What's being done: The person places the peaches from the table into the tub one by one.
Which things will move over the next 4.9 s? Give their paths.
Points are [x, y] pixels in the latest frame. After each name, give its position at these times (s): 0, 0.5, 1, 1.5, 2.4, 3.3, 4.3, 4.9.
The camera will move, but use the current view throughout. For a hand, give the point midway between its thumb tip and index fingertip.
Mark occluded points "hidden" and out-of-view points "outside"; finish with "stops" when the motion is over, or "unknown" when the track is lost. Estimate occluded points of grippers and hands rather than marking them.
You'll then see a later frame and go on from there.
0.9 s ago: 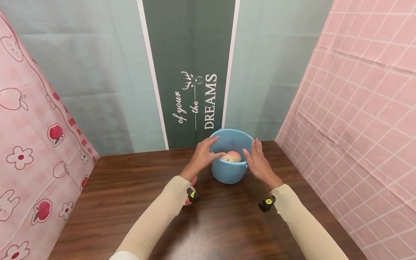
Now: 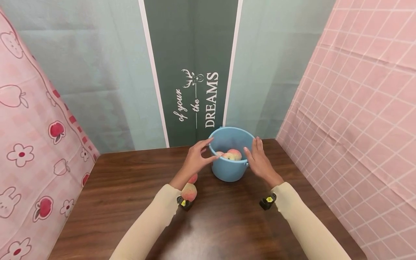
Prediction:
left hand: [220, 148] [214, 152] [209, 159] [206, 166] [196, 180] [186, 191] [188, 194] [189, 194]

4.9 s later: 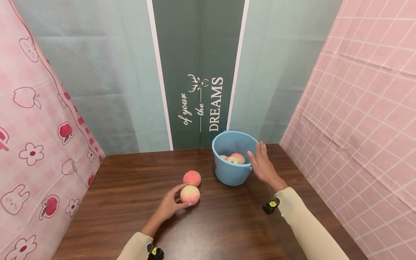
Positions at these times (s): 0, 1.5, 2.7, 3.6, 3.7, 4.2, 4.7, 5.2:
yellow and pink peach: [190, 195] [193, 183] [201, 170] [209, 161] [210, 161] [213, 156] [217, 152] [223, 151]
left hand: [193, 196] [195, 184] [202, 169] [211, 160] [212, 159] [215, 156] [220, 152] [226, 150]

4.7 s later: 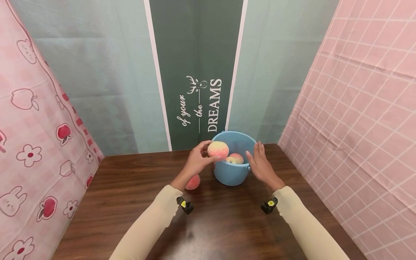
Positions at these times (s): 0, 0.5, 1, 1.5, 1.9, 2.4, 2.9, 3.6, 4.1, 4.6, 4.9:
yellow and pink peach: [218, 150] [223, 149] [225, 146] [226, 145] [225, 143] [226, 142] [227, 150] stops
left hand: [220, 150] [226, 148] [228, 145] [228, 143] [229, 142] [229, 140] [228, 140] [221, 145] [211, 153] [193, 162] [191, 167]

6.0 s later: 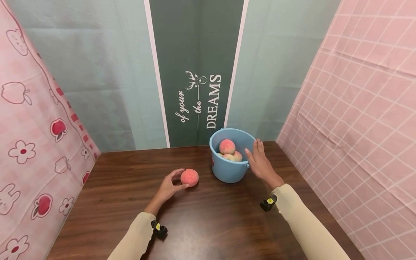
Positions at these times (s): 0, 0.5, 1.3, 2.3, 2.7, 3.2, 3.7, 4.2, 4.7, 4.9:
reddish pink peach: [189, 178] [189, 177] [191, 177] [193, 168] [200, 163] [204, 162] [208, 158] [212, 152] [217, 148] [219, 145]
left hand: [190, 179] [190, 179] [192, 178] [196, 170] [204, 165] [209, 161] [213, 156] [216, 151] [224, 146] [225, 146]

